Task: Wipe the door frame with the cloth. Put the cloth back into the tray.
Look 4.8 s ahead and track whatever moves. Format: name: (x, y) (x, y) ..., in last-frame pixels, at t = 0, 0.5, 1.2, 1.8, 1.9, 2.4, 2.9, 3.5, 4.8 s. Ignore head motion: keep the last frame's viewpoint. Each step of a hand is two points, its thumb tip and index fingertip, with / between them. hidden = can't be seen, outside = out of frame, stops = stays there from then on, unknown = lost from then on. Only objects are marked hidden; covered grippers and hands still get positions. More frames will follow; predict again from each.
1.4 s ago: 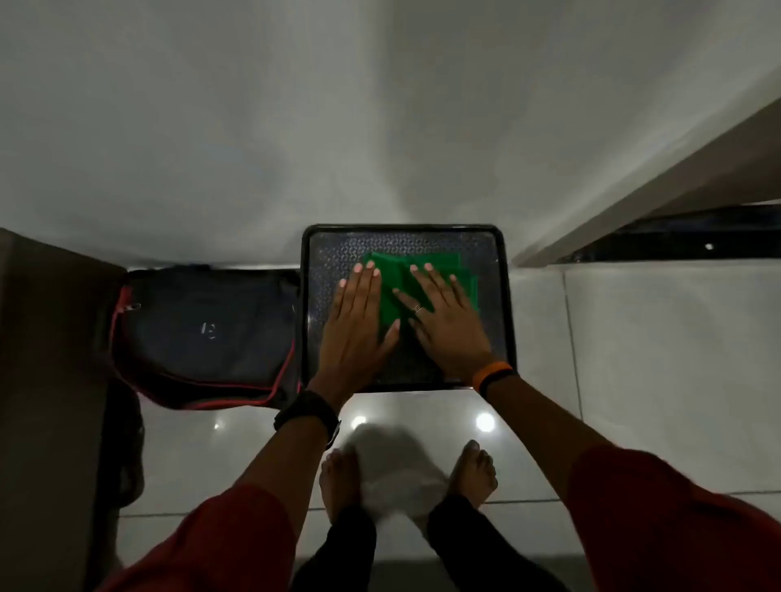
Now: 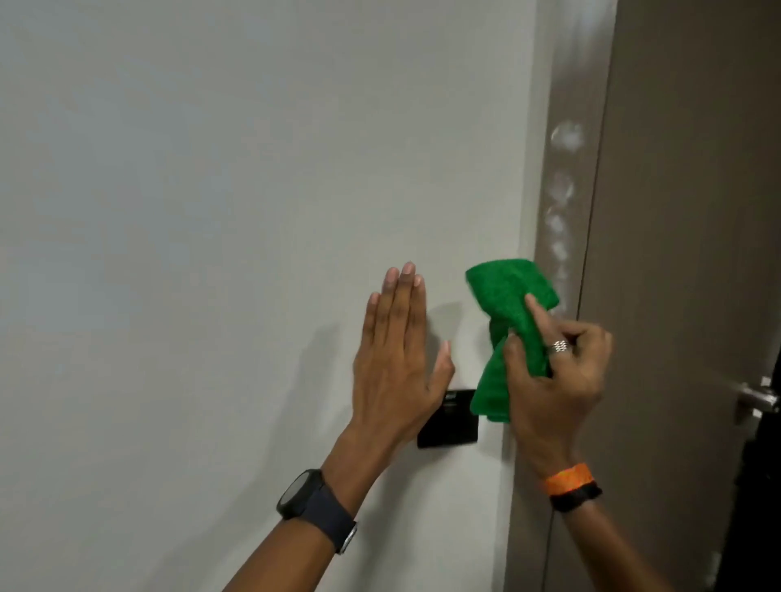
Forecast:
green cloth: (512, 336) (565, 189) (552, 331) (572, 163) (569, 198) (547, 390) (571, 198) (561, 236) outside
left hand: (438, 337)/(406, 279) (479, 241)/(469, 186) (485, 251)/(473, 197) (482, 250)/(470, 197) (480, 253)/(469, 200) (476, 256)/(467, 205) (478, 264)/(467, 213) (481, 290)/(472, 239) outside
right hand: (524, 332)/(540, 298) (529, 178)/(571, 132) (527, 330)/(554, 291) (545, 156)/(577, 112) (542, 199)/(574, 157) (517, 383)/(543, 347) (543, 201)/(573, 160) (529, 230)/(561, 190) outside

